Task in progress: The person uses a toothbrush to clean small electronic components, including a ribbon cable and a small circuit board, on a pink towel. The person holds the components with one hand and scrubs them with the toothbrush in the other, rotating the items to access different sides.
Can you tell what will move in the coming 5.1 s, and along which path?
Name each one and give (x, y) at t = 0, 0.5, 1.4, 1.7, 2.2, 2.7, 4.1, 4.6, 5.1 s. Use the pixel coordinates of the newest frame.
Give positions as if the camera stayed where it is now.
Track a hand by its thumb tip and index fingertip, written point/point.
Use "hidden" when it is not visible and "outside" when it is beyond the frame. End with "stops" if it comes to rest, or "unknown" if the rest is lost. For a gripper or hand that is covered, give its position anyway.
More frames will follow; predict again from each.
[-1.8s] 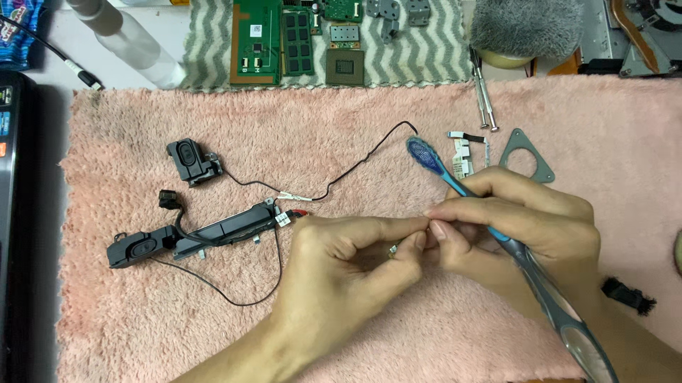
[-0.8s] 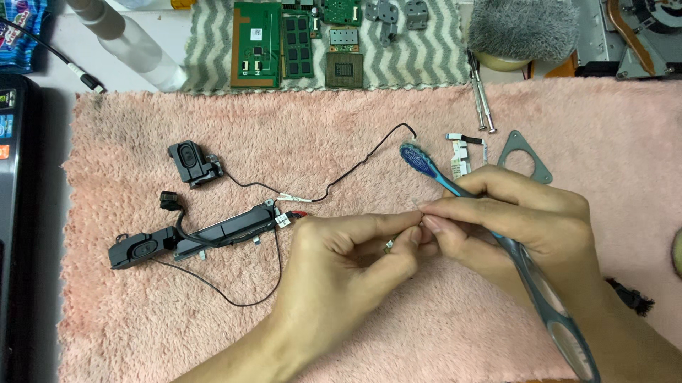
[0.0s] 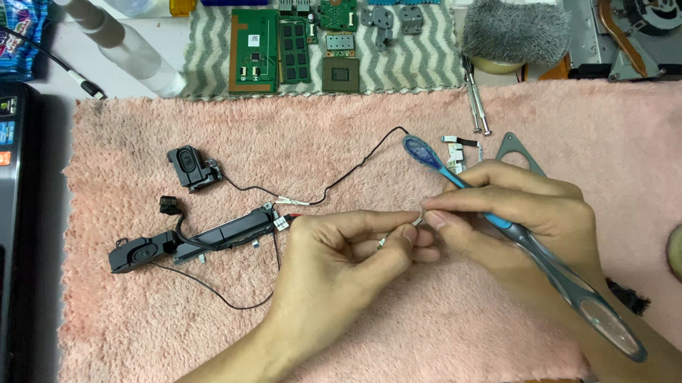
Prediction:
blue and grey toothbrush: (524, 238) (538, 232) (555, 237) (520, 253) (510, 254) (498, 251) (488, 247) (486, 241) (490, 241)
small circuit board with white ribbon cable: (405, 229) (408, 235) (403, 219) (406, 209) (419, 222) (428, 221) (417, 226) (417, 224) (408, 214)
left hand: (418, 239)/(432, 221) (427, 247)/(433, 229) (408, 231)/(412, 225) (407, 226)/(418, 207) (422, 246)/(432, 211) (429, 250)/(443, 215) (407, 252)/(432, 223) (412, 249)/(426, 221) (400, 235)/(419, 211)
right hand: (435, 214)/(429, 198) (428, 231)/(438, 214) (439, 231)/(456, 205) (426, 223)/(428, 205) (438, 208)/(433, 199) (431, 208)/(437, 204) (427, 221)/(438, 212) (437, 215)/(439, 213) (432, 209)/(429, 191)

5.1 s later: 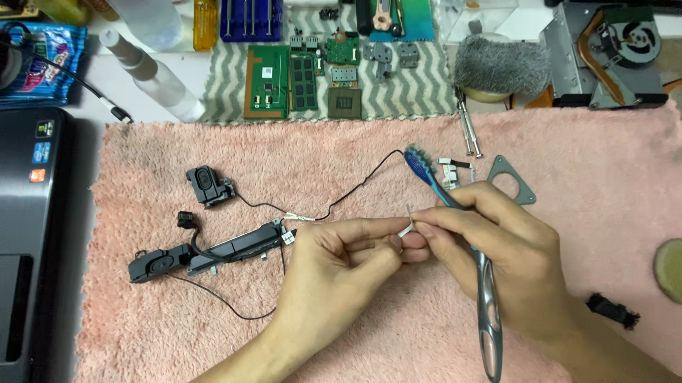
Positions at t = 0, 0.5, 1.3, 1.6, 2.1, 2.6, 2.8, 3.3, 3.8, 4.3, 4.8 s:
blue and grey toothbrush: (481, 255) (482, 251) (481, 268) (476, 267) (478, 265) (464, 261) (458, 257) (482, 257) (463, 264) (454, 258) (462, 254)
small circuit board with white ribbon cable: (406, 230) (405, 229) (396, 205) (401, 211) (402, 214) (400, 214) (404, 218) (400, 207) (399, 211) (394, 213) (393, 207)
left hand: (399, 249)/(417, 227) (396, 253)/(416, 227) (391, 225)/(398, 199) (396, 233)/(404, 202) (399, 235)/(409, 203) (398, 233)/(406, 199) (399, 235)/(408, 205) (395, 230)/(402, 199) (399, 234)/(406, 198) (394, 232)/(397, 196) (387, 225)/(387, 191)
right hand: (428, 226)/(425, 209) (424, 228)/(419, 210) (419, 235)/(416, 213) (421, 233)/(417, 205) (422, 230)/(415, 201) (420, 230)/(408, 200) (422, 228)/(406, 194) (422, 225)/(426, 206) (417, 235)/(404, 201) (411, 234)/(394, 192) (416, 230)/(398, 187)

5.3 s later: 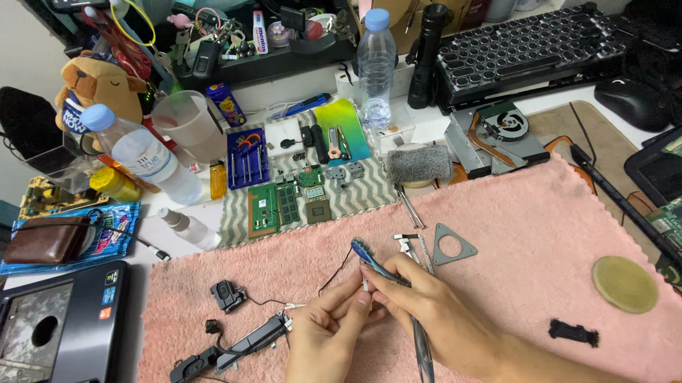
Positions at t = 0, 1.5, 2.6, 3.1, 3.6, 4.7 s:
blue and grey toothbrush: (412, 309) (414, 309) (426, 301) (432, 304) (431, 309) (459, 267)
left hand: (367, 299)/(365, 271) (375, 304)/(375, 273) (377, 307)/(375, 276) (373, 304)/(375, 282) (378, 307)/(381, 293) (373, 303)/(381, 292)
right hand: (381, 302)/(357, 269) (383, 300)/(359, 270) (386, 291)/(368, 267) (386, 295)/(372, 270) (389, 297)/(378, 282) (431, 247)/(430, 269)

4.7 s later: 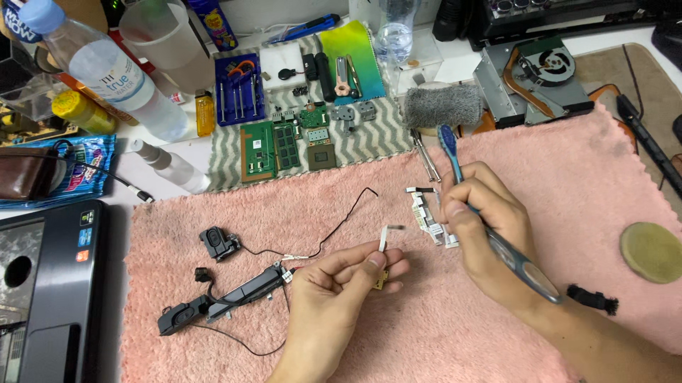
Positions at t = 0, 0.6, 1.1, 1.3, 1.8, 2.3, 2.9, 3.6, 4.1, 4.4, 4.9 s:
blue and grey toothbrush: (485, 226) (502, 61) (474, 26) (525, 121) (497, 250) (491, 251) (491, 246) (492, 251) (506, 233) (503, 235) (494, 241)
small circuit board with white ribbon cable: (383, 243) (388, 243) (387, 235) (381, 221) (377, 218) (378, 221) (388, 226) (383, 230) (388, 229) (409, 220) (393, 217)
left hand: (379, 259)/(387, 248) (389, 264)/(395, 248) (395, 269)/(394, 241) (391, 259)/(393, 239) (381, 260)/(387, 236) (385, 264)/(390, 238) (385, 272)/(392, 244) (372, 254)/(399, 247) (387, 265)/(393, 242) (392, 273)/(382, 239) (386, 274)/(376, 237)
right hand: (454, 201)/(448, 226) (449, 59)/(448, 56) (444, 22)/(438, 32) (464, 87)/(456, 72) (430, 239)/(414, 235) (418, 256)/(406, 250) (418, 252)/(408, 253) (416, 259)/(405, 262) (444, 251)/(436, 251) (441, 245)/(434, 243) (423, 250)/(412, 249)

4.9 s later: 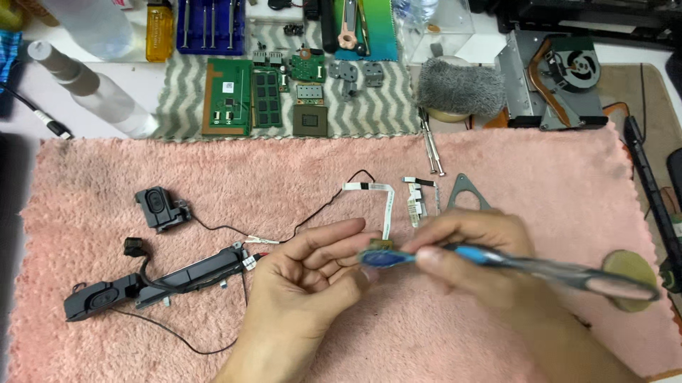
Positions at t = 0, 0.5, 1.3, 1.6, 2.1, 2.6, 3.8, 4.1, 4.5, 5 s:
blue and grey toothbrush: (509, 263) (508, 266) (522, 251) (525, 248) (517, 254) (507, 246) (499, 244) (491, 252) (504, 245) (461, 273)
small circuit board with white ribbon cable: (388, 211) (385, 208) (380, 221) (383, 245) (368, 275) (371, 274) (380, 299) (389, 306) (384, 286) (338, 249)
left hand: (370, 276)/(362, 230) (367, 271)/(361, 220) (373, 281)/(357, 222) (380, 295)/(372, 223) (369, 260)/(383, 244) (361, 252)/(385, 249) (410, 314)/(378, 334) (408, 319)/(412, 311) (410, 311)/(412, 300) (354, 257)/(382, 234)
right hand: (422, 259)/(408, 255) (420, 260)/(408, 256) (434, 240)/(417, 233) (436, 237)/(423, 230) (430, 254)/(418, 251) (437, 249)/(423, 246) (434, 268)/(415, 270) (422, 274)/(406, 273) (442, 232)/(422, 210) (387, 284)/(379, 256)

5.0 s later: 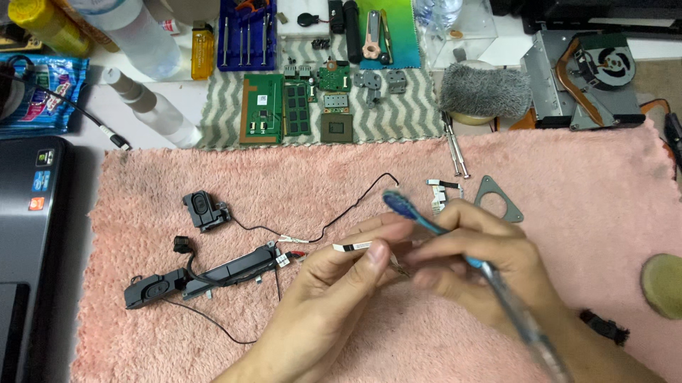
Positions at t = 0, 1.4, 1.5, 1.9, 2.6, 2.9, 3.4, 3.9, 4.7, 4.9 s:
blue and grey toothbrush: (488, 272) (522, 287) (532, 284) (536, 278) (537, 274) (542, 268) (554, 262) (546, 209) (517, 204) (508, 202)
small circuit board with white ribbon cable: (368, 247) (382, 224) (389, 225) (392, 237) (399, 269) (387, 236) (371, 228) (408, 247) (414, 196) (414, 198)
left hand: (382, 254)/(409, 233) (403, 277)/(387, 231) (411, 287)/(394, 236) (415, 293)/(398, 224) (383, 256)/(402, 241) (370, 245)/(376, 256) (351, 229)/(381, 230) (395, 251)/(399, 258) (408, 195)/(409, 170) (408, 222)/(408, 201)
right hand: (415, 282)/(407, 255) (437, 267)/(419, 254) (445, 259)/(423, 243) (463, 250)/(440, 233) (458, 255)/(431, 238) (461, 242)/(434, 225) (480, 224)/(465, 203) (495, 179)/(480, 160) (479, 202)/(472, 172) (461, 205)/(465, 172)

